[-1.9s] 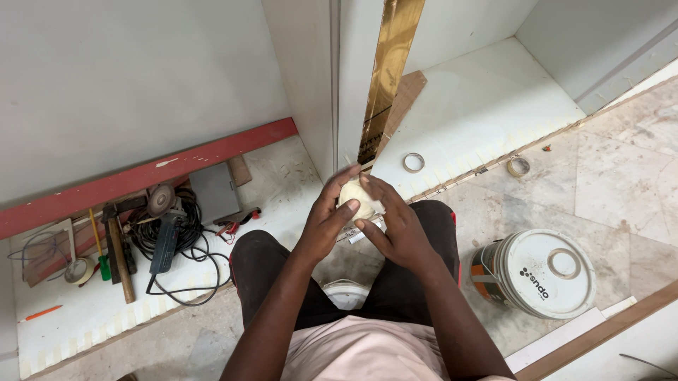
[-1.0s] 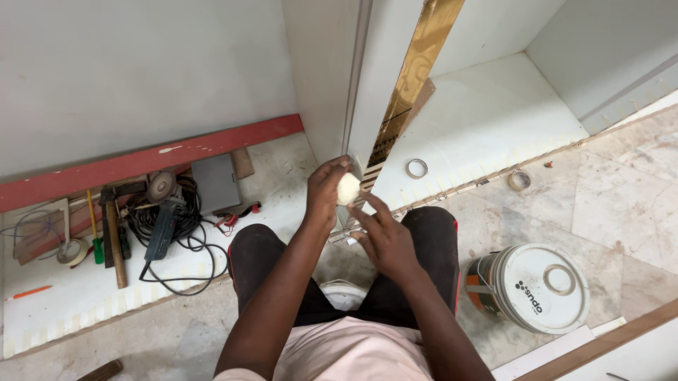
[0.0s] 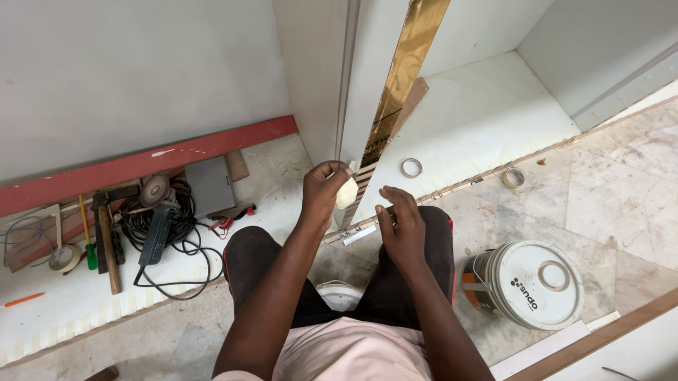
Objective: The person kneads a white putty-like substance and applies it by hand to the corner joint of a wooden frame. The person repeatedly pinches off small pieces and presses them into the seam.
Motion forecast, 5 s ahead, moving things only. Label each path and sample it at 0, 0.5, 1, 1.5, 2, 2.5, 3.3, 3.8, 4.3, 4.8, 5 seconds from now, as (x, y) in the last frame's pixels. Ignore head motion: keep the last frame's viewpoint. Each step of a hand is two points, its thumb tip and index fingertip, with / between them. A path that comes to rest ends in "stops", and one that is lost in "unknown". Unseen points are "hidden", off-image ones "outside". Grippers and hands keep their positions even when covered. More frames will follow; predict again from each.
cream-white ball of wadded masking tape: (345, 192) (343, 198) (340, 203) (336, 217) (362, 215) (350, 223) (358, 225) (369, 230) (366, 232) (360, 221) (355, 233)
left hand: (348, 172)/(349, 171) (354, 186)/(350, 187) (354, 198)/(350, 194) (336, 196)/(333, 195) (357, 212)/(358, 193) (345, 222)/(350, 198) (350, 227)/(357, 180) (356, 211)/(366, 200) (345, 215)/(354, 214) (351, 229)/(355, 200) (352, 221)/(352, 213)
right hand: (378, 208)/(383, 192) (360, 188)/(368, 176) (356, 182)/(360, 182) (368, 192)/(374, 197) (360, 150)/(365, 156) (396, 195)/(394, 184) (376, 246)/(372, 211) (354, 251)/(383, 204) (361, 241)/(371, 213) (378, 178)/(374, 166) (353, 171)/(343, 160)

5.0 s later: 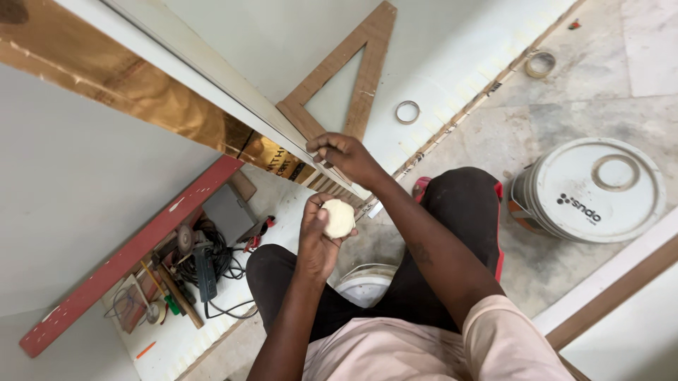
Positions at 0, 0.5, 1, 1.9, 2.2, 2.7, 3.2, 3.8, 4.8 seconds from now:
cream-white ball of wadded masking tape: (336, 218) (334, 217) (334, 217) (334, 220) (333, 220) (335, 219) (332, 220) (322, 222) (310, 208)
left hand: (323, 211)/(330, 198) (331, 207)/(337, 192) (331, 210)/(334, 192) (331, 213)/(334, 195) (330, 213)/(333, 196) (332, 213)/(334, 195) (328, 213)/(331, 195) (317, 216)/(320, 197) (274, 215)/(303, 186)
right hand: (322, 151)/(310, 144) (320, 164)/(312, 162) (320, 168)/(314, 162) (322, 153)/(318, 159) (315, 171)/(314, 169) (321, 174)/(321, 173) (318, 166)/(318, 166) (330, 193)/(331, 184) (339, 224)/(344, 222)

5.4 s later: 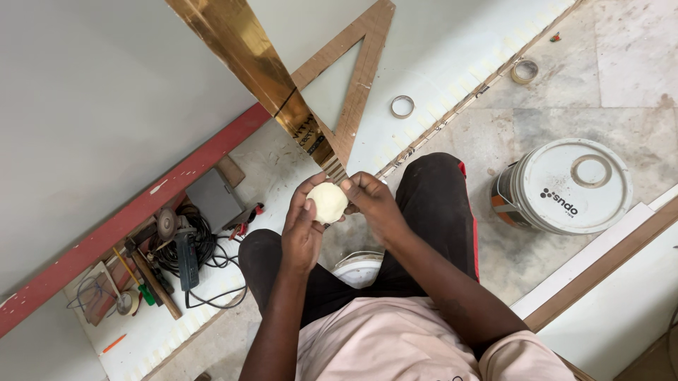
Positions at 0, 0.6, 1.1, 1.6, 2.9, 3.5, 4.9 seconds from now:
cream-white ball of wadded masking tape: (326, 202) (328, 217) (321, 232) (328, 241) (345, 244) (343, 245) (324, 219)
left hand: (309, 200)/(319, 177) (298, 201)/(308, 175) (302, 207)/(318, 209) (322, 219)/(330, 222) (342, 224)/(349, 225) (339, 224)/(346, 225) (305, 206)/(319, 195)
right hand: (347, 182)/(344, 192) (349, 206)/(325, 202) (318, 222)/(321, 210) (332, 161)/(324, 158) (318, 173)/(315, 170) (323, 168)/(324, 168) (341, 151)/(340, 147)

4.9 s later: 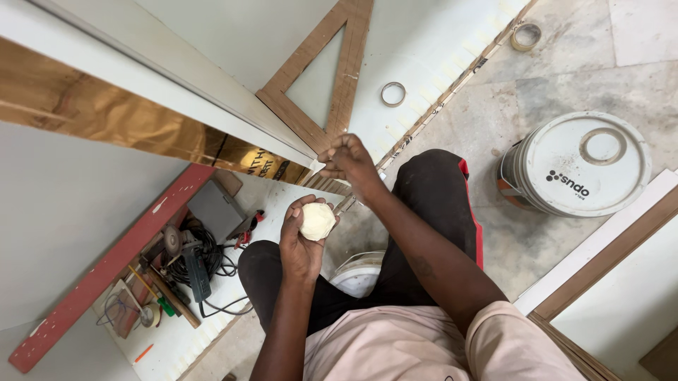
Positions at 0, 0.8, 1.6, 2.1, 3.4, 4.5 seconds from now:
cream-white ball of wadded masking tape: (316, 221) (291, 209) (250, 206) (229, 213) (283, 209) (297, 242)
left hand: (295, 211)/(310, 198) (276, 211)/(278, 191) (230, 211)/(235, 187) (194, 228)/(215, 194) (259, 206)/(266, 194) (276, 216)/(304, 221)
right hand: (330, 152)/(329, 147) (317, 197)/(317, 193) (282, 206)/(280, 192) (282, 244)/(289, 238) (307, 209)/(310, 210) (303, 258)/(304, 233)

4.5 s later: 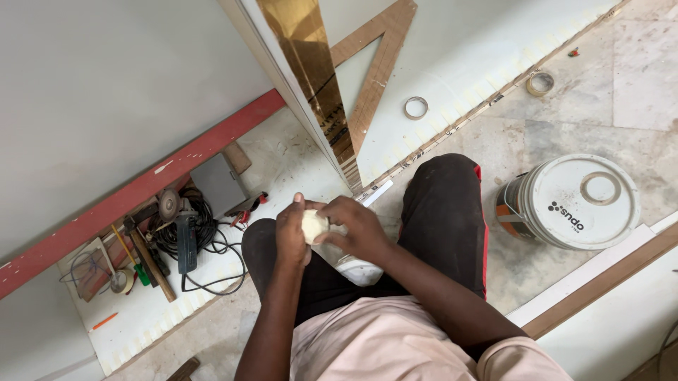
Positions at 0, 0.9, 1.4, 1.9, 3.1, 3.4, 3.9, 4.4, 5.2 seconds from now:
cream-white ball of wadded masking tape: (314, 225) (319, 154) (319, 161) (319, 177) (343, 194) (341, 192) (352, 190) stops
left hand: (298, 194)/(322, 206) (327, 146)/(323, 136) (329, 155)/(327, 152) (331, 175)/(329, 172) (352, 178)/(347, 176) (329, 173)/(339, 175) (356, 192)/(347, 164) (353, 187)/(337, 157) (358, 197)/(343, 163)
right hand: (318, 242)/(325, 217) (370, 158)/(364, 152) (368, 159)/(365, 154) (351, 172)/(357, 159) (360, 177)/(360, 165) (390, 145)/(392, 148) (389, 128)/(392, 129) (380, 184)/(366, 166) (370, 192)/(354, 170)

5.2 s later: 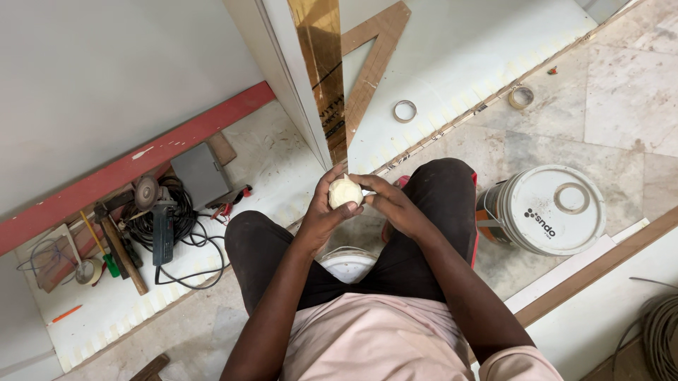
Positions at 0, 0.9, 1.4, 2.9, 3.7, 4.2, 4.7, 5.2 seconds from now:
cream-white ball of wadded masking tape: (345, 194) (342, 208) (344, 202) (349, 206) (347, 211) (345, 214) (344, 211) (331, 211)
left hand: (354, 204)/(340, 169) (364, 218)/(339, 194) (351, 206)/(342, 182) (342, 189)/(348, 186) (339, 194)/(345, 191) (338, 197)/(344, 194) (336, 195)/(343, 192) (321, 195)/(330, 193)
right hand: (367, 199)/(351, 176) (370, 143)/(363, 143) (341, 156)/(330, 153) (325, 165)/(321, 163) (329, 164)/(329, 165) (335, 167)/(332, 156) (333, 163)/(331, 163) (350, 162)/(349, 159)

